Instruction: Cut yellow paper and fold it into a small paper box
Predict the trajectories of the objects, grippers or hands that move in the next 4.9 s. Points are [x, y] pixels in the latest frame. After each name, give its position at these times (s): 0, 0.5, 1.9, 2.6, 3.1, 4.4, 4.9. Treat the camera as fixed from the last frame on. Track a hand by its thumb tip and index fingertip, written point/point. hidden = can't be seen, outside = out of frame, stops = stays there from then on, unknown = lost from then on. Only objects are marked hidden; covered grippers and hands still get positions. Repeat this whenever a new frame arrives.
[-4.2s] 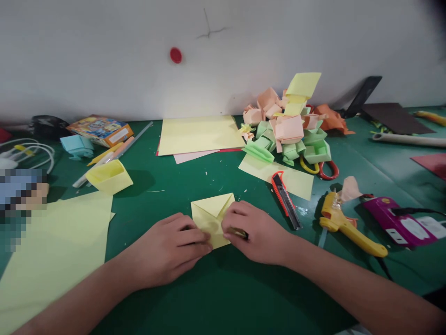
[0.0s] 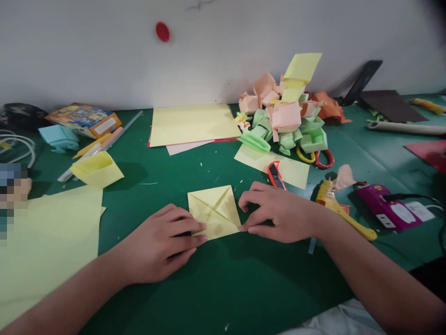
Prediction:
left hand: [194, 244]/[207, 243] [197, 240]/[212, 219] [196, 236]/[207, 240] [193, 243]/[209, 246] [194, 245]/[209, 246] [199, 241]/[206, 233] [192, 234]/[206, 228]
right hand: [249, 229]/[246, 234] [245, 229]/[244, 234] [251, 232]/[255, 236] [249, 231]/[253, 234] [231, 238]/[215, 206] [224, 247]/[208, 207] [230, 223]/[211, 224]

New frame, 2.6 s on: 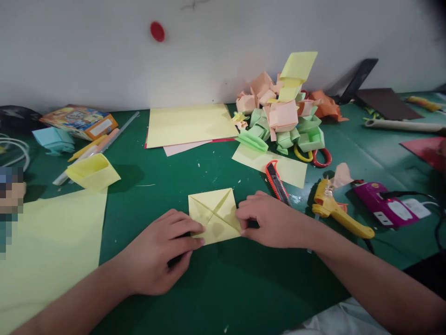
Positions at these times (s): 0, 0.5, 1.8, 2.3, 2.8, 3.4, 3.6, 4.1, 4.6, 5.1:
small folded yellow paper square: [214, 215] [213, 217] [213, 215] [203, 211] [205, 206] [205, 202] stops
left hand: [190, 246]/[207, 248] [192, 247]/[207, 248] [196, 243]/[204, 235] [189, 236]/[203, 230] [185, 215]/[192, 201] [192, 219]/[197, 209] [190, 220]/[204, 213] [190, 221]/[202, 212] [184, 224]/[201, 216] [187, 236]/[203, 220]
right hand: [247, 232]/[251, 235] [229, 240]/[213, 207] [222, 249]/[206, 208] [228, 225]/[208, 226] [225, 206]/[218, 206] [224, 205]/[222, 207] [222, 215]/[218, 210] [229, 205]/[215, 203] stops

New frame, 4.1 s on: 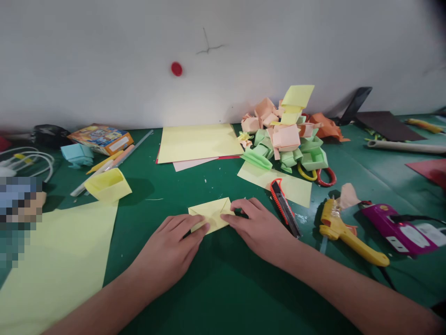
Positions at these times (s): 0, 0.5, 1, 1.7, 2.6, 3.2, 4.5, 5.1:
small folded yellow paper square: [210, 216] [211, 215] [211, 215] [211, 216] [212, 217] [213, 215] [215, 218] [219, 222]
left hand: [198, 237]/[210, 228] [193, 240]/[209, 232] [195, 253]/[211, 237] [185, 247]/[209, 237] [204, 272]/[213, 237] [187, 250]/[210, 237] [206, 222]/[210, 206] [199, 228]/[212, 218]
right hand: [237, 222]/[223, 219] [235, 222]/[223, 218] [235, 224]/[224, 220] [241, 223]/[222, 219] [219, 277]/[212, 229] [224, 280]/[215, 230] [229, 216]/[221, 197] [234, 221]/[227, 226]

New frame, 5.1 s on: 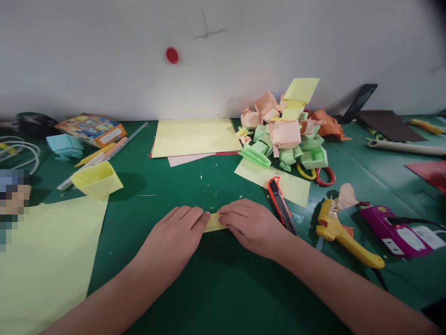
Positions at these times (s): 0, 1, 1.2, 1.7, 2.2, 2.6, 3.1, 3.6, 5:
small folded yellow paper square: [213, 221] [212, 224] [209, 224] [209, 225] [211, 224] [210, 224] [211, 237] [206, 231] [214, 237]
left hand: [192, 227]/[206, 217] [199, 254]/[210, 226] [200, 266]/[211, 226] [197, 266]/[210, 230] [205, 265]/[213, 227] [207, 249]/[212, 225] [191, 232]/[204, 222] [190, 229]/[201, 216] [200, 258]/[207, 242]
right hand: [229, 221]/[222, 225] [234, 235]/[218, 228] [218, 267]/[212, 221] [224, 264]/[213, 225] [215, 269]/[213, 222] [218, 265]/[213, 224] [229, 228]/[215, 214] [221, 237]/[214, 225] [243, 240]/[224, 235]

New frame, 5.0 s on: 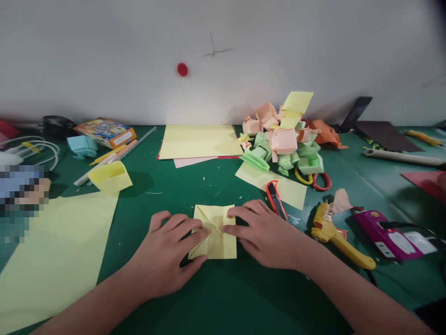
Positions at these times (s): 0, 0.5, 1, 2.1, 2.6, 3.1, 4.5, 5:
small folded yellow paper square: [214, 232] [216, 232] [214, 234] [215, 224] [214, 222] stops
left hand: [201, 250]/[208, 236] [207, 254]/[209, 238] [208, 260]/[213, 245] [196, 233]/[205, 224] [194, 226]/[201, 218] [197, 230]/[206, 226] [197, 235]/[206, 236] [186, 245]/[210, 238]
right hand: [240, 235]/[224, 231] [238, 262]/[222, 233] [227, 263]/[221, 238] [234, 228]/[230, 233] [233, 222]/[227, 219] [232, 222]/[226, 226] [234, 221]/[229, 225] [234, 241]/[218, 232]

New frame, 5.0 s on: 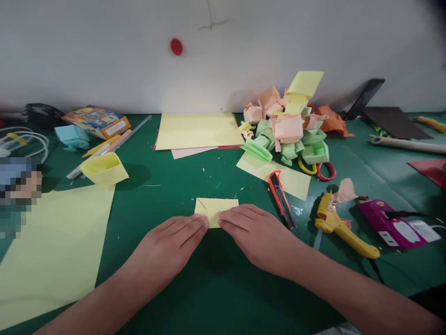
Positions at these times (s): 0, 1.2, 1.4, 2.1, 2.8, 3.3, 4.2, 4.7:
small folded yellow paper square: [216, 213] [216, 214] [216, 216] [218, 217] [220, 218] stops
left hand: [186, 239]/[211, 231] [197, 229]/[207, 224] [194, 233]/[207, 226] [207, 263]/[212, 229] [205, 233]/[214, 227] [198, 234]/[215, 228] [206, 269]/[218, 230] [204, 260]/[217, 231]
right hand: [235, 233]/[218, 225] [235, 234]/[219, 227] [236, 236]/[220, 229] [236, 262]/[222, 230] [239, 242]/[225, 235] [240, 239]/[226, 236] [250, 252]/[227, 237] [248, 236]/[237, 219]

